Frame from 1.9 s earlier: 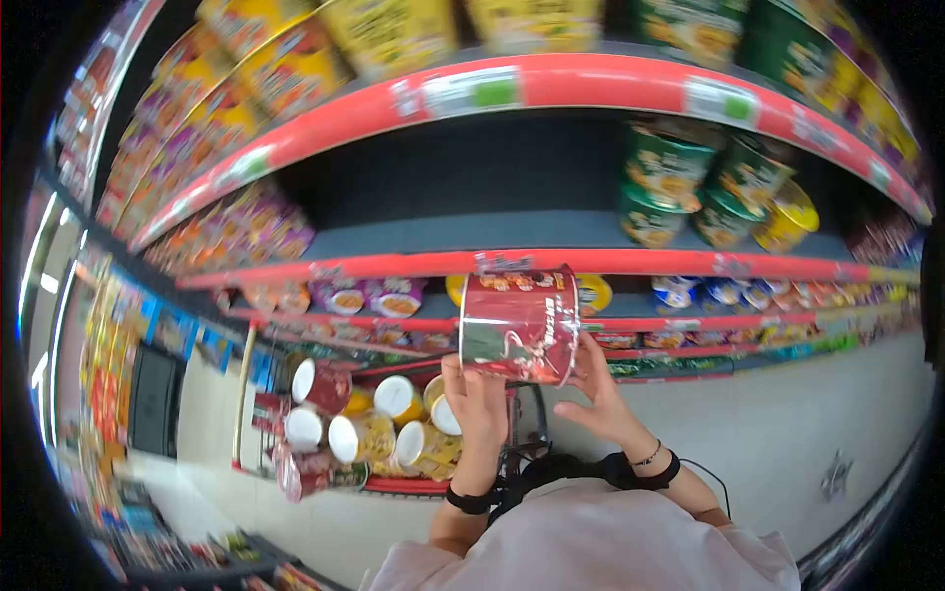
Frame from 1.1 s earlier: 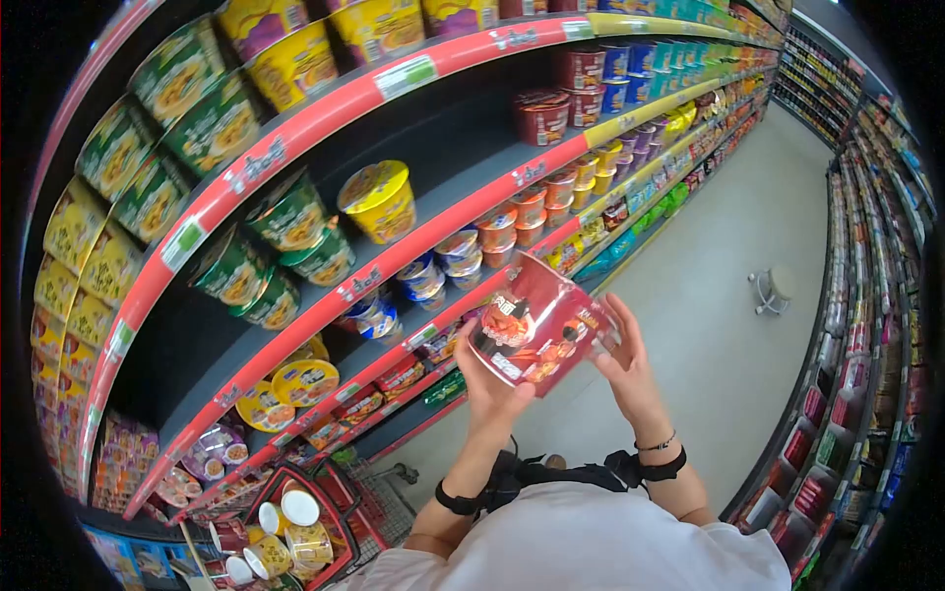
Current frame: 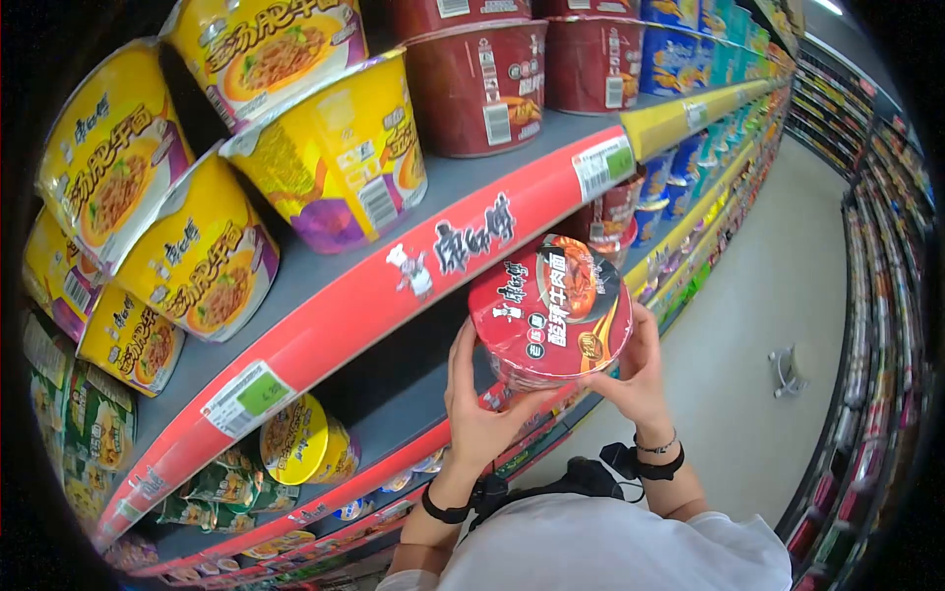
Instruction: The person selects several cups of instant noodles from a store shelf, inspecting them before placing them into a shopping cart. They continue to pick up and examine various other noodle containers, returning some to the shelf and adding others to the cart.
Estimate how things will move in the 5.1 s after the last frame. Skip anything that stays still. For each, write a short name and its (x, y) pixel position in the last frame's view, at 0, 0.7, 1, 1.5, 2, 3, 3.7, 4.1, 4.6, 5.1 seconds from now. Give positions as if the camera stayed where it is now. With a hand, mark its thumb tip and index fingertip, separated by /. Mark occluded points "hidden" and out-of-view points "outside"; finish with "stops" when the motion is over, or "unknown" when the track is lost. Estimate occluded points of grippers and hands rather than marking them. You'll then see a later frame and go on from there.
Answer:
dark red noodle cup: (549, 315) (544, 262) (533, 262) stops
dark red noodle cup: hidden hidden hidden hidden hidden hidden outside outside (485, 552) (456, 449)
left hand: (550, 391)/(473, 323) (565, 288)/(477, 271) (531, 384)/(451, 373) outside outside unknown
right hand: (575, 382)/(613, 296) (577, 278)/(578, 235) (582, 364)/(578, 338) outside outside outside outside outside (546, 576)/(527, 528) (596, 375)/(583, 351)

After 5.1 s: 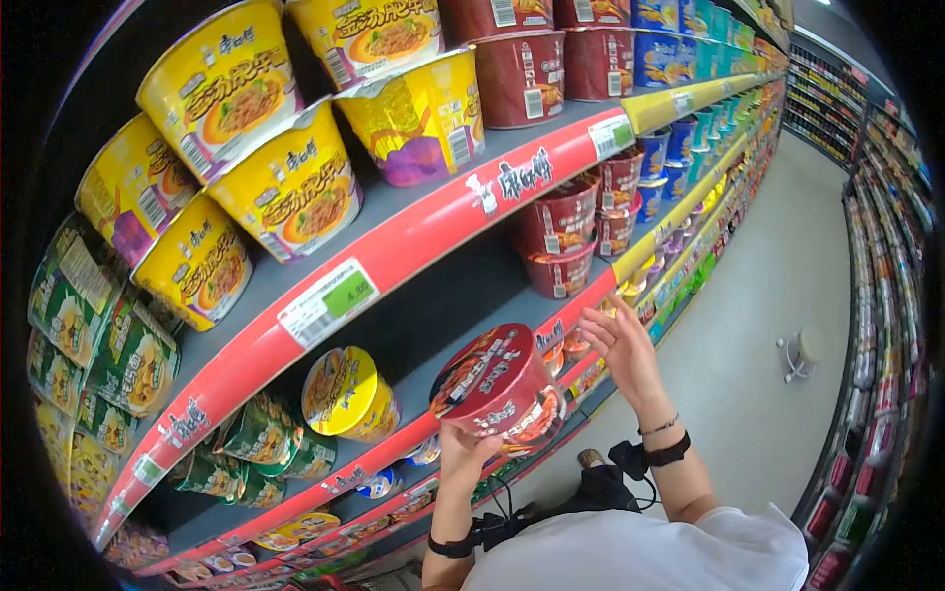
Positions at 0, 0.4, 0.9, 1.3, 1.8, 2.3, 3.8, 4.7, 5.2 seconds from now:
dark red noodle cup: (557, 219) (557, 219) (536, 219) (528, 221) (516, 223) (502, 226) stops
dark red noodle cup: (498, 392) (503, 343) (528, 287) (550, 252) stops
left hand: (498, 438)/(472, 405) (522, 381)/(478, 363) (567, 314)/(504, 307) (566, 285)/(504, 262) (572, 280)/(499, 253) (475, 450)/(428, 457) outside outside unknown
right hand: (618, 312)/(604, 298) (585, 239)/(563, 250) (565, 229)/(546, 234) (599, 267)/(589, 242) (599, 272)/(597, 251) (516, 415)/(505, 409) outside outside outside

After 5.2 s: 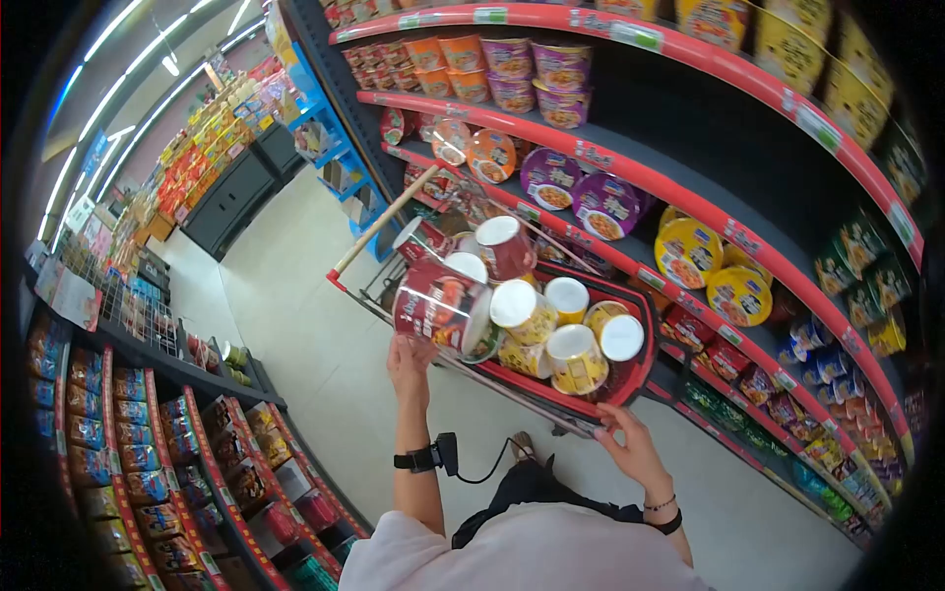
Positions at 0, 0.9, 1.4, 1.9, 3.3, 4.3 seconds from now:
dark red noodle cup: (440, 307) (836, 498) hidden hidden hidden hidden
left hand: (400, 339)/(410, 331) (833, 487)/(842, 454) unknown
right hand: (597, 434)/(601, 405) (824, 529)/(827, 514) unknown

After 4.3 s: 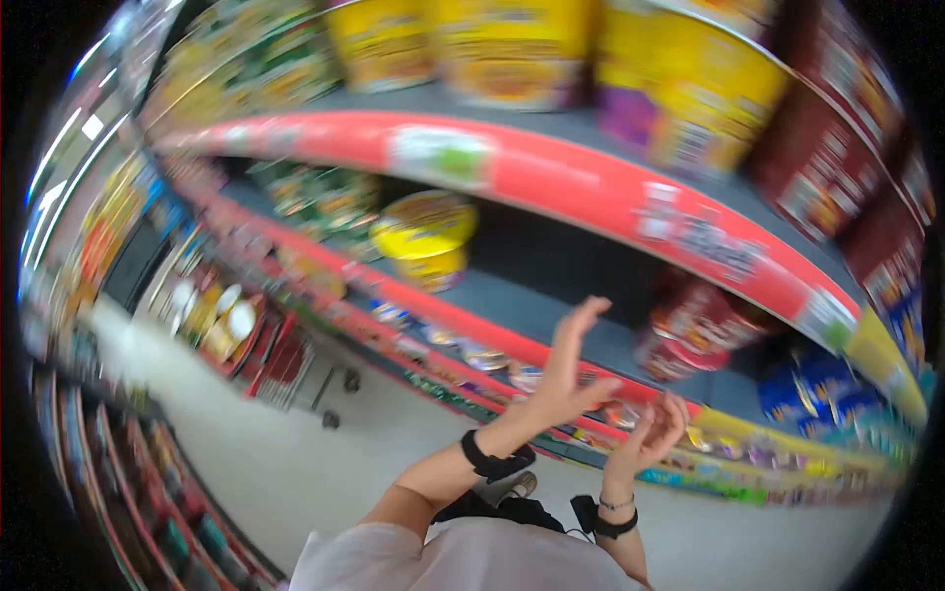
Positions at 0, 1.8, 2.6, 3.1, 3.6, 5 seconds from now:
dark red noodle cup: hidden hidden (171, 283) (145, 313) (156, 306) (198, 462)
dark red noodle cup: (203, 275) (203, 275) (203, 275) (203, 275) (203, 275) (217, 390)
left hand: (622, 384)/(594, 301) (165, 311)/(158, 308) (166, 279)/(159, 277) (142, 313)/(159, 313) (160, 290)/(165, 281) (185, 404)/(200, 362)
right hand: (650, 408)/(664, 398) (183, 336)/(188, 330) (166, 338)/(173, 332) (148, 337)/(153, 301) (160, 321)/(169, 301) (201, 472)/(233, 492)

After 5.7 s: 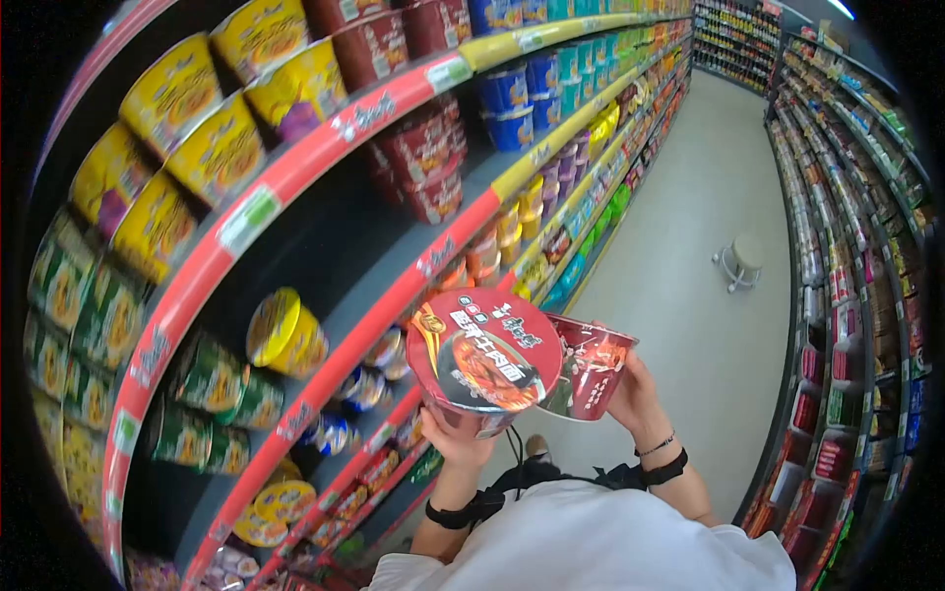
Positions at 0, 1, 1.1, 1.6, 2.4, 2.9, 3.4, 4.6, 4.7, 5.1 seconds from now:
dark red noodle cup: (586, 369) (479, 142) (479, 145) (472, 147) (484, 155) stops
dark red noodle cup: (481, 359) (482, 247) (485, 240) (496, 234) (495, 215) (527, 155) (507, 110) (477, 113) stops
left hand: (412, 404)/(437, 361) (480, 281)/(452, 268) (485, 270)/(456, 260) (494, 263)/(465, 256) (503, 246)/(482, 237) (501, 191)/(527, 167) (533, 150)/(476, 144) (505, 183)/(480, 172) (495, 227)/(471, 219) (468, 401)/(445, 406)
right hand: (629, 349)/(594, 324) (482, 156)/(501, 115) (492, 162)/(502, 120) (497, 156)/(497, 124) (528, 164)/(516, 136) (563, 144)/(525, 135) (537, 134)/(527, 93) (510, 182)/(500, 176) (493, 218)/(483, 219) (465, 398)/(456, 403)

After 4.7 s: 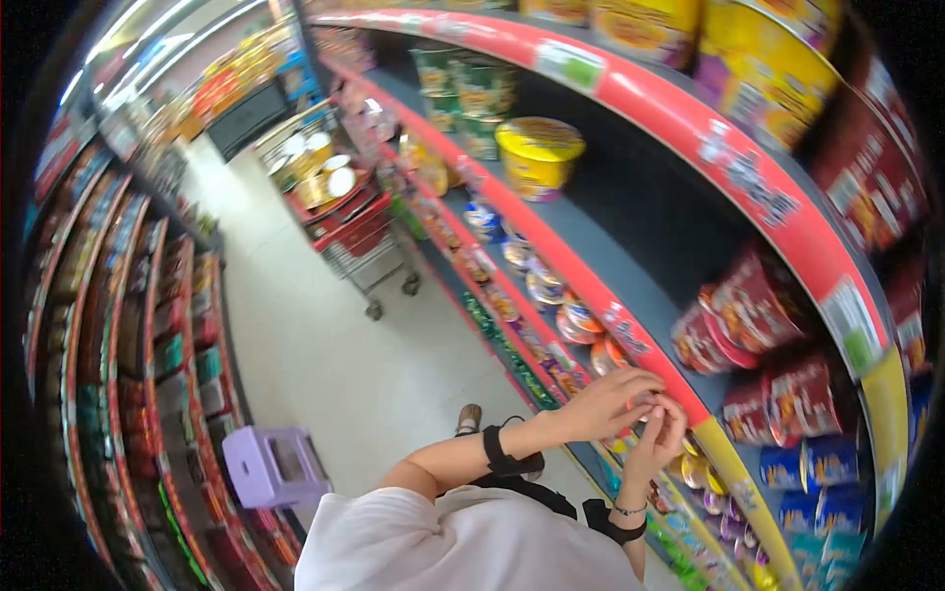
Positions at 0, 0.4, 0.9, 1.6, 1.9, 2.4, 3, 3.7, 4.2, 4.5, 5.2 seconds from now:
pale yellow noodle cup: hidden (303, 163) (303, 163) (303, 163) (303, 163) (303, 156) (359, 152) (473, 225) (513, 246) (483, 221) (387, 123)
left hand: (645, 411)/(661, 381) (456, 337)/(459, 315) (325, 279)/(325, 267) (309, 202)/(306, 199) (305, 166)/(285, 166) (303, 156)/(282, 152) (329, 153)/(356, 157) (423, 253)/(457, 222) (451, 278)/(491, 246) (433, 248)/(466, 212) (374, 147)/(380, 124)
right hand: (661, 411)/(663, 398) (450, 331)/(449, 322) (313, 278)/(313, 266) (318, 204)/(321, 197) (327, 192)/(335, 186) (323, 195)/(334, 189) (341, 161)/(387, 145) (422, 245)/(506, 223) (454, 270)/(541, 257) (431, 244)/(507, 224) (378, 144)/(401, 113)

